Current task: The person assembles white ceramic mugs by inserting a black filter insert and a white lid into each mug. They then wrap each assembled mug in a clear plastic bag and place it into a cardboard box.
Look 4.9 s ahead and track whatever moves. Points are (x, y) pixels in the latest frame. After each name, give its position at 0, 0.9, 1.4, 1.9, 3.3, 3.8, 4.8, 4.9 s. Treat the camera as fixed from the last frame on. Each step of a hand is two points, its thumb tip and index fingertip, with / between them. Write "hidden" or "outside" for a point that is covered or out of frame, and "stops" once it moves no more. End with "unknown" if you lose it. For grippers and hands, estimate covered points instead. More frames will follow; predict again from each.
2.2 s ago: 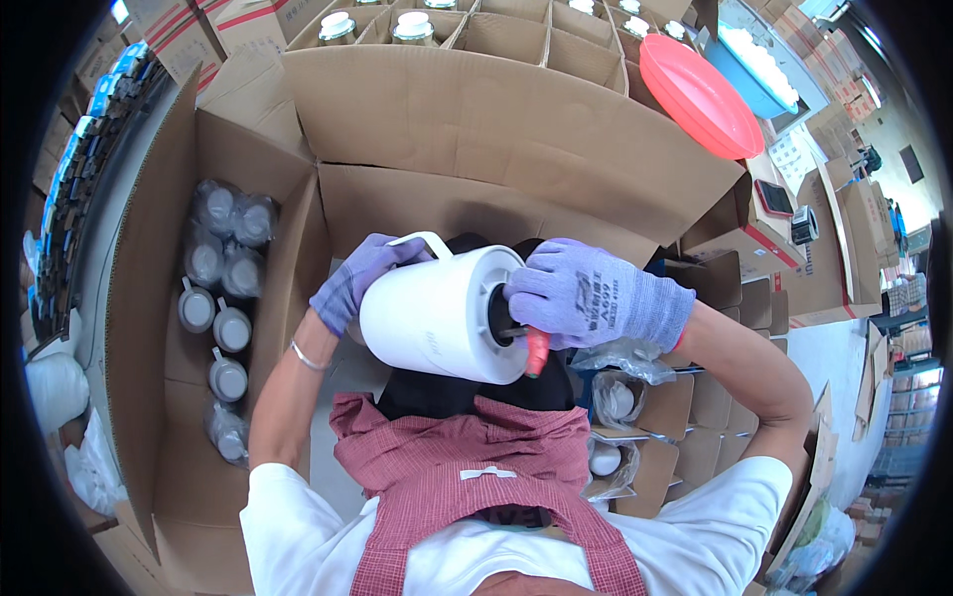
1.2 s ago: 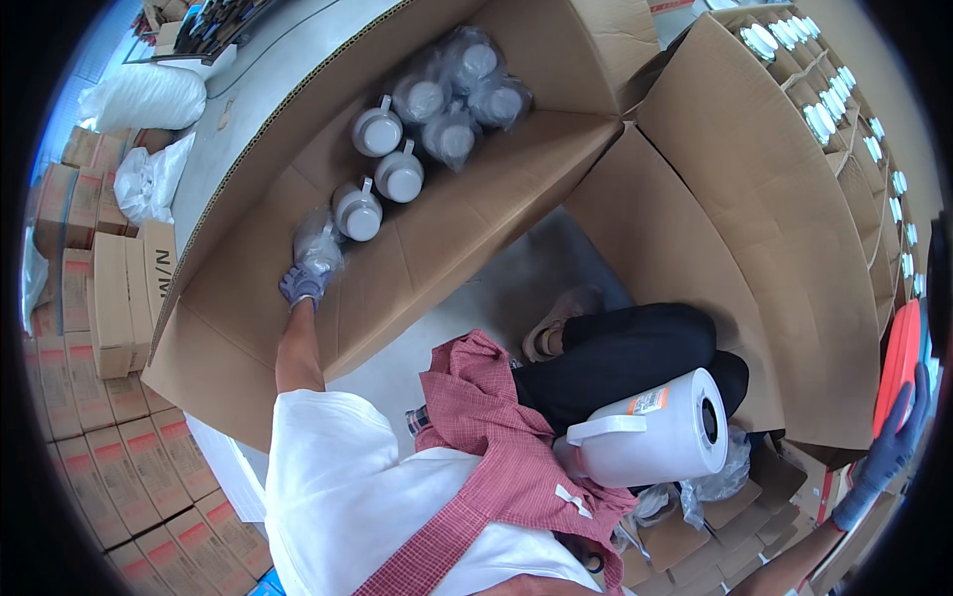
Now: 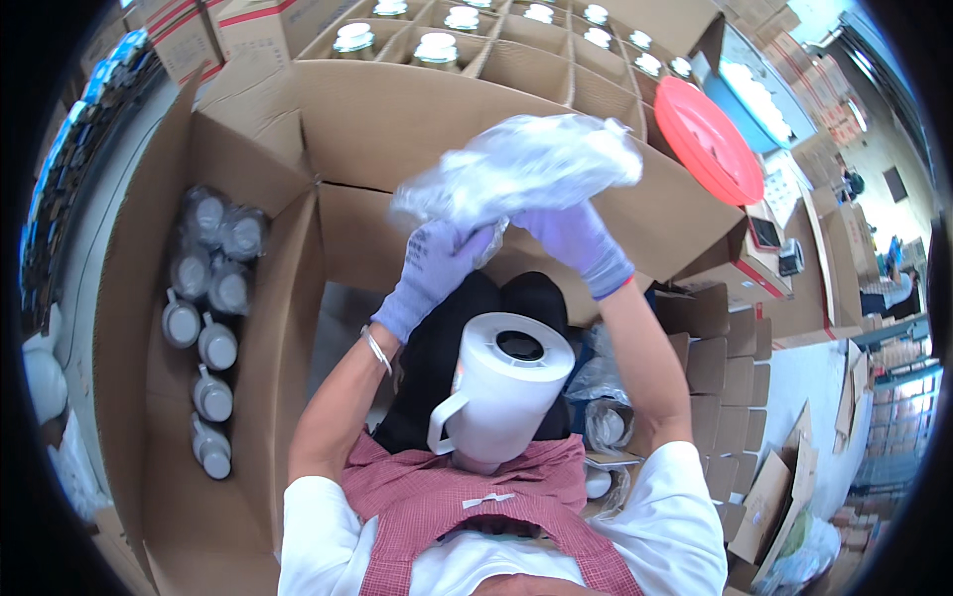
white thermos jug with handle: (502, 390) (502, 390) (502, 390) (502, 390) (720, 460) (733, 492) (742, 422) (744, 412)
clear plastic bag: (517, 171) (522, 290) (439, 331) (451, 328) (723, 449) (732, 482) (740, 417) (743, 407)
left hand: (482, 248)/(479, 210) (460, 262)/(462, 244) (391, 365)/(385, 332) (409, 353)/(407, 318) (629, 519)/(653, 507) (577, 365)/(583, 354) (544, 360)/(559, 348) (525, 372)/(542, 356)
right hand: (523, 205)/(513, 175) (565, 268)/(551, 265) (553, 328)/(562, 315) (553, 345)/(558, 332) (689, 498)/(717, 495) (752, 506)/(746, 507) (738, 410)/(745, 413) (736, 397)/(742, 398)

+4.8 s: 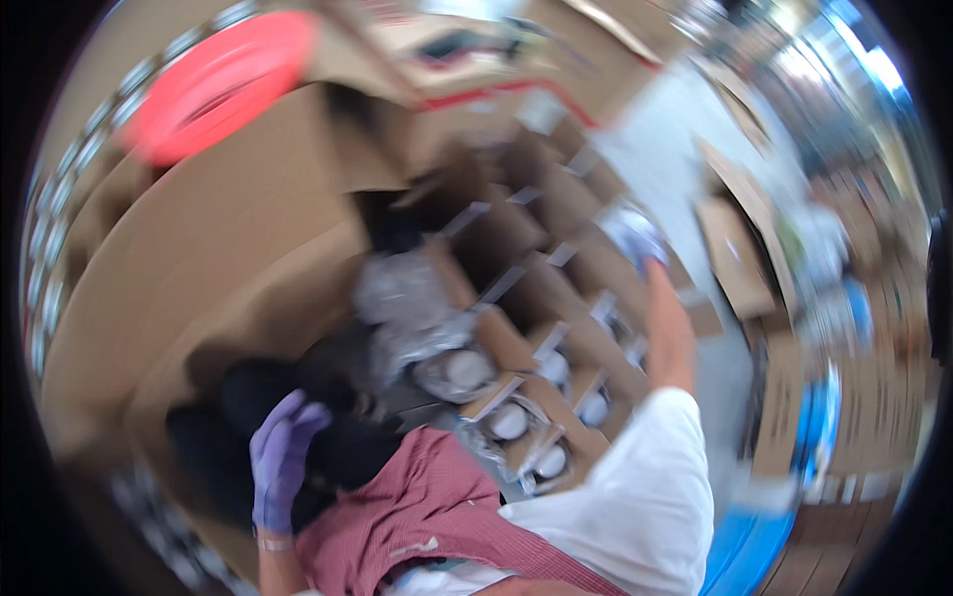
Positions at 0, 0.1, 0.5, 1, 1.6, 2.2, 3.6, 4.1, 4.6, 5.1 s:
clear plastic bag: (622, 231) (615, 221) hidden hidden hidden (634, 255) stops
white thermos jug with handle: outside outside outside outside outside (222, 400) (277, 498) (272, 518) (264, 512) (264, 512)
white cup-shaped thermos lid: outside outside outside outside outside (255, 297) (228, 61) stops
white round base cover with black center: hidden hidden hidden hidden hidden hidden (242, 464) (209, 447) (144, 418) (95, 189)
left hand: (278, 432)/(293, 399) (278, 452)/(285, 421) (222, 587)/(210, 585) outside outside (255, 458)/(254, 430) (191, 497)/(204, 473) (213, 480)/(201, 436) (162, 454)/(146, 419) (233, 461)/(226, 427)
right hand: (616, 224)/(627, 220) (602, 215)/(611, 209) (615, 195)/(623, 195) (569, 173)/(572, 165) (271, 563)/(231, 526) (252, 357)/(179, 294) (278, 443)/(259, 429) (218, 475)/(166, 432) (172, 429)/(134, 390) (75, 200)/(81, 158)

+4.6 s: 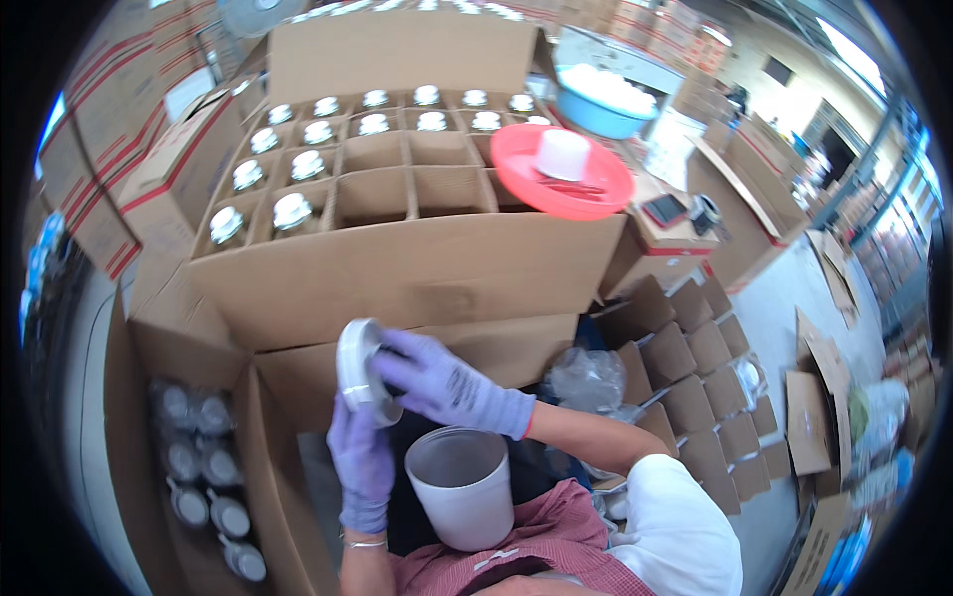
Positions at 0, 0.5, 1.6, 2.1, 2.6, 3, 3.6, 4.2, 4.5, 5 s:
white thermos jug with handle: (462, 489) (462, 489) (462, 489) (415, 496) (424, 455) (443, 455) (460, 491) (469, 492) (475, 507) (527, 513)
white round base cover with black center: (366, 372) (410, 168) (424, 164) (424, 164) (424, 164) (424, 164) (379, 172) (449, 451) (454, 476) (577, 488)
silver glass thermos liner: (292, 215) (292, 215) (412, 419) (466, 480) (451, 423) (453, 445) (456, 473) hidden hidden hidden
left hand: (378, 410)/(370, 374) (457, 444)/(468, 414) (393, 426)/(365, 358) (406, 530)/(378, 484) (423, 483)/(398, 445) (383, 454)/(386, 419) (399, 383)/(401, 350) (454, 495)/(473, 454) (460, 509)/(472, 473) (473, 492)/(465, 474)
right hand: (394, 396)/(370, 345) (380, 159)/(393, 130) (521, 462)/(505, 417) (483, 520)/(452, 439) (458, 470)/(458, 378) (537, 465)/(523, 425) (397, 186)/(370, 150) (470, 387)/(461, 387) (441, 457)/(420, 436) (574, 493)/(545, 447)

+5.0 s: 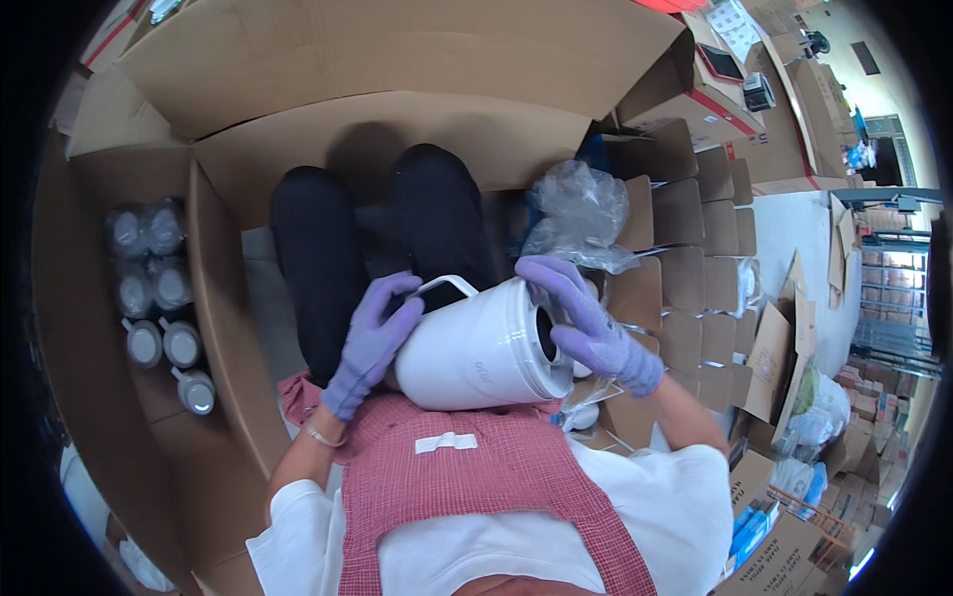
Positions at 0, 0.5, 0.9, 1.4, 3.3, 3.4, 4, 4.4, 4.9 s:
white thermos jug with handle: (476, 350) (454, 356) (469, 274) (478, 233) (310, 116) (314, 108) (327, 120) (308, 116) (312, 112)
white cup-shaped thermos lid: outside outside outside outside outside (467, 138) (435, 203) (430, 153) (433, 168)
white round base cover with black center: (545, 334) (531, 340) (565, 268) (562, 226) hidden hidden hidden hidden hidden
left hand: (420, 308)/(416, 282) (408, 315)/(419, 304) (428, 282)/(440, 261) (418, 227)/(435, 208) (313, 212)/(334, 182) (317, 210)/(340, 182) (381, 224)/(361, 196) (329, 199)/(348, 166) (330, 200)/(340, 171)
right hand: (541, 340)/(518, 266) (494, 344)/(476, 282) (516, 259)/(519, 196) (528, 207)/(527, 163) (527, 32)/outside (499, 131)/(533, 26) (418, 242)/(410, 190) (442, 145)/(450, 106) (500, 143)/(459, 145)

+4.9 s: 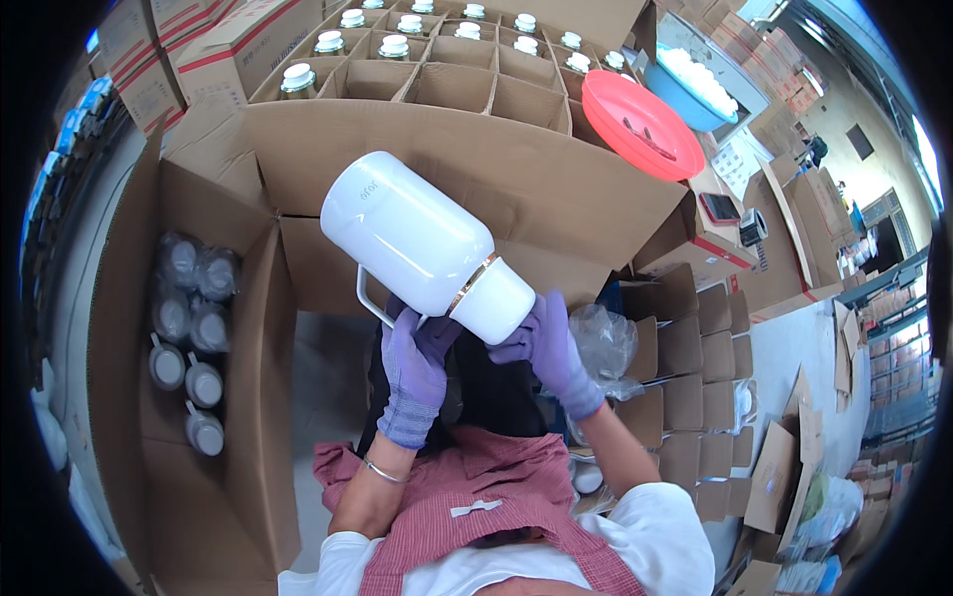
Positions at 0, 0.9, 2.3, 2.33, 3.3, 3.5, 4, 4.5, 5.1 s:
white thermos jug with handle: (408, 235) (405, 329) (461, 393) (461, 393) (461, 393) (461, 393) (461, 393) (461, 393) (476, 347)
white cup-shaped thermos lid: (494, 301) hidden (449, 470) (449, 470) hidden hidden hidden hidden (498, 427)
white round base cover with black center: hidden (430, 314) (468, 344) (468, 344) (468, 344) (468, 344) (468, 344) (468, 344) hidden
clear plastic bag: (209, 326) (209, 326) (209, 326) (209, 326) (347, 212) (444, 176) (508, 254) (434, 287) (400, 297)
left hand: (412, 309)/(420, 288) (331, 303)/(347, 299) (395, 452)/(401, 435) (351, 428)/(357, 413) (317, 233)/(335, 201) (288, 235)/(316, 207) (459, 253)/(457, 258) (380, 432)/(392, 424) (418, 371)/(418, 340)
right hand: (546, 288)/(510, 285) (614, 135)/(629, 133) (677, 114)/(681, 112) (680, 117)/(683, 116) (361, 247)/(361, 244) (511, 170)/(492, 177) (491, 295)/(493, 251) (525, 367)/(535, 349) (498, 503)/(552, 424)

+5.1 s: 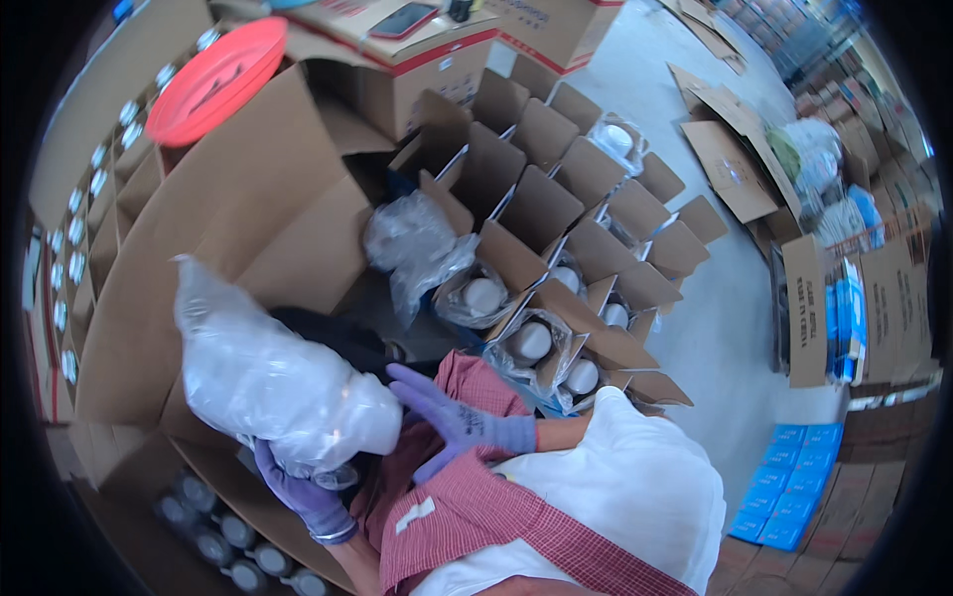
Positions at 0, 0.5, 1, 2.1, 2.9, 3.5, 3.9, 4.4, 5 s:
white thermos jug with handle: (283, 390) (560, 104) (578, 131) hidden hidden hidden hidden hidden hidden
clear plastic bag: (268, 375) (564, 80) (571, 110) hidden hidden hidden hidden hidden hidden
white thermos jug with handle: (246, 574) (246, 574) (246, 574) (246, 574) (252, 584) (122, 520) (164, 390) (217, 418) (271, 433)
white cup-shaped thermos lid: (246, 578) (246, 578) (246, 578) (246, 578) (259, 584) (125, 521) (140, 292) (118, 196) (188, 65)
left hand: (274, 448)/(262, 422) (486, 314)/(495, 287) (314, 318)/(313, 294) (208, 506)/(196, 499) (267, 565)/(245, 580) (167, 512)/(98, 506) (226, 457)/(230, 411) (154, 390)/(175, 380) (223, 410)/(242, 387)
right hand: (425, 481)/(390, 383) (601, 155)/(622, 141) (575, 92)/(586, 112) (390, 304)/(360, 299) (302, 394)/(276, 398) (189, 514)/(103, 484) (169, 317)/(172, 195) (162, 224)/(138, 94) (271, 438)/(241, 419)

